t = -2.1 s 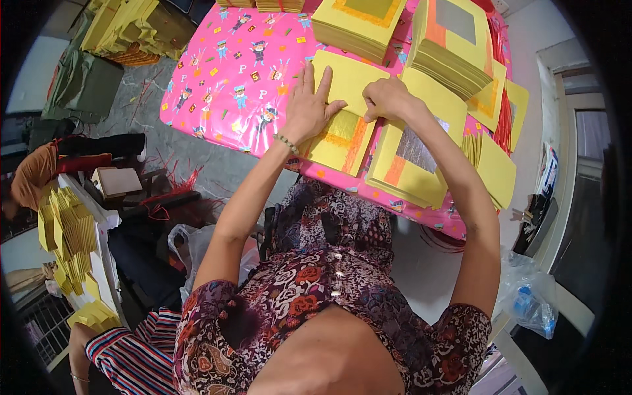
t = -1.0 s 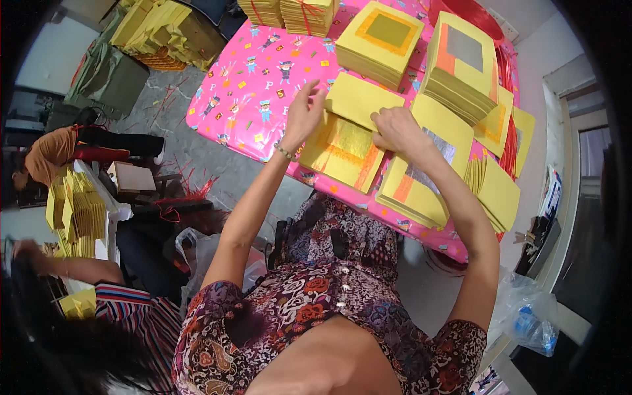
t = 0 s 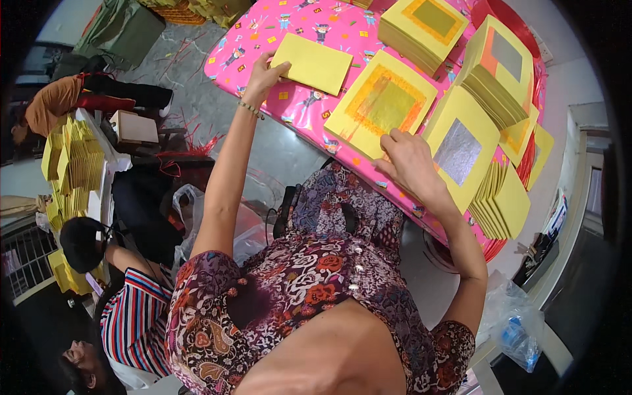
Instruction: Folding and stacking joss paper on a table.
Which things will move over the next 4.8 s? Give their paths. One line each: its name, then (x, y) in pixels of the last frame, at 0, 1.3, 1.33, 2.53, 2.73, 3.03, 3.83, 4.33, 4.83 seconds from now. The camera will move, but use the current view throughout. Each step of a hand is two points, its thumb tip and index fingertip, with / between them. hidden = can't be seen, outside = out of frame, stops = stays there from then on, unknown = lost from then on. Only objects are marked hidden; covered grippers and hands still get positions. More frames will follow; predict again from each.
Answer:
yellow joss paper bundle with gold foil: (382, 105) (390, 106) (389, 106) (388, 105) (389, 104) (393, 103) (406, 76) (404, 74) (410, 72)
left hand: (290, 62)/(282, 53) (339, 135)/(348, 118) (339, 135)/(348, 118) (342, 139)/(348, 118) (344, 136)/(349, 118) (349, 127)/(347, 117) (399, 133)/(409, 97) (397, 131)/(406, 98) (395, 130)/(402, 99)
right hand: (379, 162)/(389, 150) (386, 147)/(392, 147) (386, 146)/(392, 147) (383, 144)/(393, 146) (385, 143)/(393, 145) (379, 148)/(390, 143) (418, 77)/(423, 77) (406, 73)/(406, 68) (402, 79)/(404, 64)

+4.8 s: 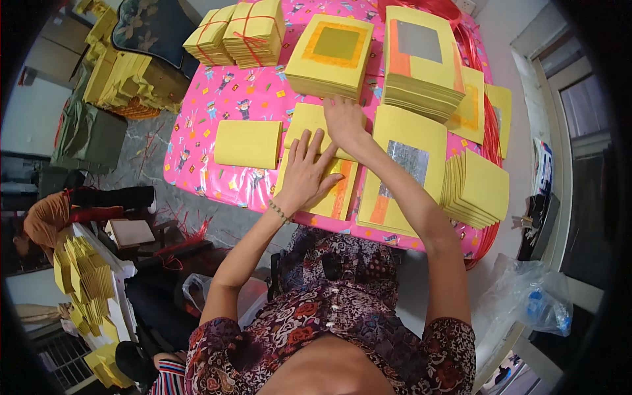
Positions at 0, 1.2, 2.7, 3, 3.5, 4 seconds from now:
left hand: (341, 175)/(336, 142) (345, 183)/(336, 145) (330, 180)/(324, 140) unknown
right hand: (334, 119)/(331, 103) (348, 155)/(347, 151) (339, 159)/(351, 144) (353, 161)/(353, 146) (348, 160)/(352, 144) (345, 147)/(345, 144)

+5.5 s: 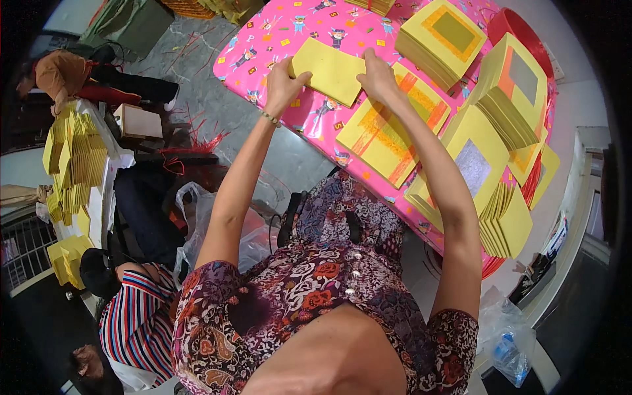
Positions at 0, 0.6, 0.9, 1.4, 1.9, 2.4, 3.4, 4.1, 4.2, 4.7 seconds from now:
yellow joss paper bundle with gold foil: (389, 128) (389, 128) (399, 124) (400, 125) (403, 124) (402, 125) (403, 121) (420, 100) (422, 95) (417, 92)
left hand: (311, 75)/(298, 64) (307, 68)/(292, 46) (349, 119)/(348, 104) (350, 150)/(356, 136) (352, 141)/(356, 135) (353, 139)/(355, 134) (355, 136)/(353, 133) (393, 139)/(407, 113) (399, 144)/(416, 115) (406, 143)/(417, 112)
right hand: (360, 75)/(366, 59) (389, 129)/(397, 117) (383, 176)/(393, 160) (394, 164)/(401, 164) (385, 175)/(395, 158) (390, 167)/(403, 159) (392, 159)/(404, 158) (427, 97)/(433, 97) (429, 90)/(435, 91) (425, 88)/(431, 85)

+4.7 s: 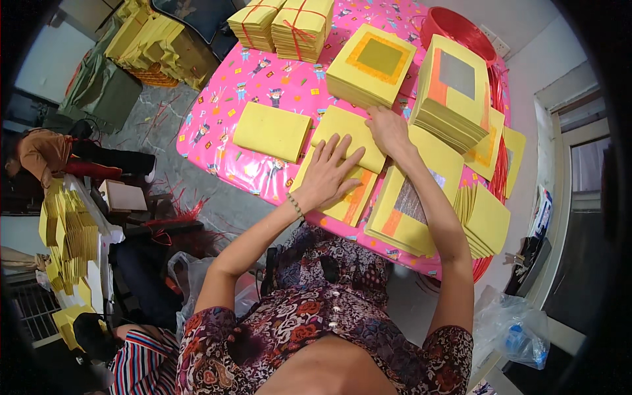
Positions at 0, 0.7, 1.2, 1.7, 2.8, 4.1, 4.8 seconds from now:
left hand: (360, 181)/(363, 149) (361, 187)/(362, 151) (362, 193)/(362, 152) (360, 199)/(363, 156) unknown
right hand: (369, 122)/(374, 117) (358, 123)/(359, 115) (361, 124)/(355, 112) (359, 124)/(357, 114) (368, 177)/(367, 174) (344, 167)/(371, 161) (362, 154)/(365, 153)

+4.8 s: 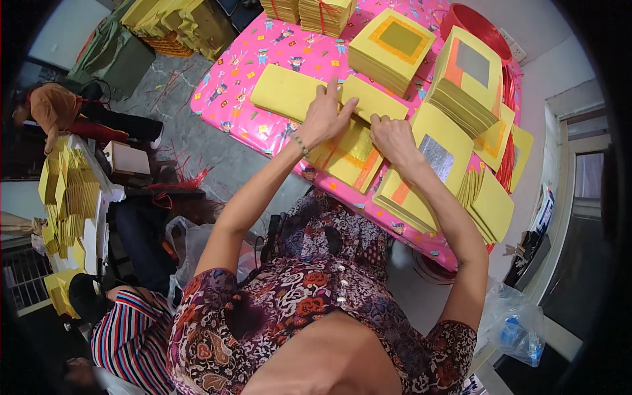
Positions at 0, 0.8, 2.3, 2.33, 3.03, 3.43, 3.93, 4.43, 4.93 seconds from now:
yellow joss paper bundle with gold foil: (373, 102) (299, 88) (296, 93) stops
yellow joss paper bundle with gold foil: (350, 155) (350, 155) (350, 155) (350, 155) (360, 137) (359, 135) (360, 136) (364, 139) (371, 138)
left hand: (355, 103)/(336, 78) (279, 86)/(267, 73) (272, 94)/(258, 80) (272, 93)/(257, 79) (321, 168)/(327, 151) (317, 160)/(326, 148) (316, 159)/(325, 149) (318, 162)/(325, 147) (323, 154)/(326, 145)
right hand: (376, 128)/(379, 128) (329, 88)/(338, 74) (355, 156)/(363, 145) (358, 168)/(367, 157) (361, 176)/(369, 173) (361, 168)/(371, 169) (362, 166)/(372, 166) (360, 163)/(370, 163) (356, 161)/(365, 159)

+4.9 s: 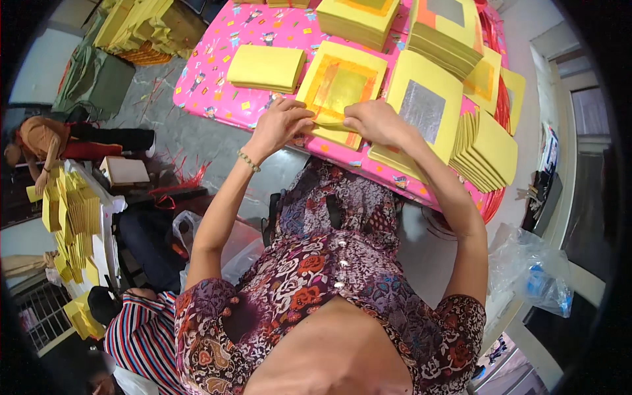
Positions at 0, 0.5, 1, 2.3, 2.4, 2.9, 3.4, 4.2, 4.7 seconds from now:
yellow joss paper bundle with gold foil: (343, 88) (346, 78) (345, 71) (337, 70) (336, 68) (336, 67) (346, 69) stops
left hand: (308, 124)/(310, 114) (321, 101)/(323, 69) (358, 114)/(357, 80) (355, 116)/(354, 82) (356, 117)/(355, 83) (358, 119)/(357, 82) (362, 120)/(359, 81) (349, 121)/(347, 79) unknown
right hand: (344, 124)/(354, 122) (361, 84)/(365, 81) (369, 59)/(374, 53) (343, 61)/(346, 45) (345, 61)/(346, 46) (347, 61)/(347, 45) (364, 103)/(363, 95) (353, 99)/(367, 91) (372, 109)/(373, 97)

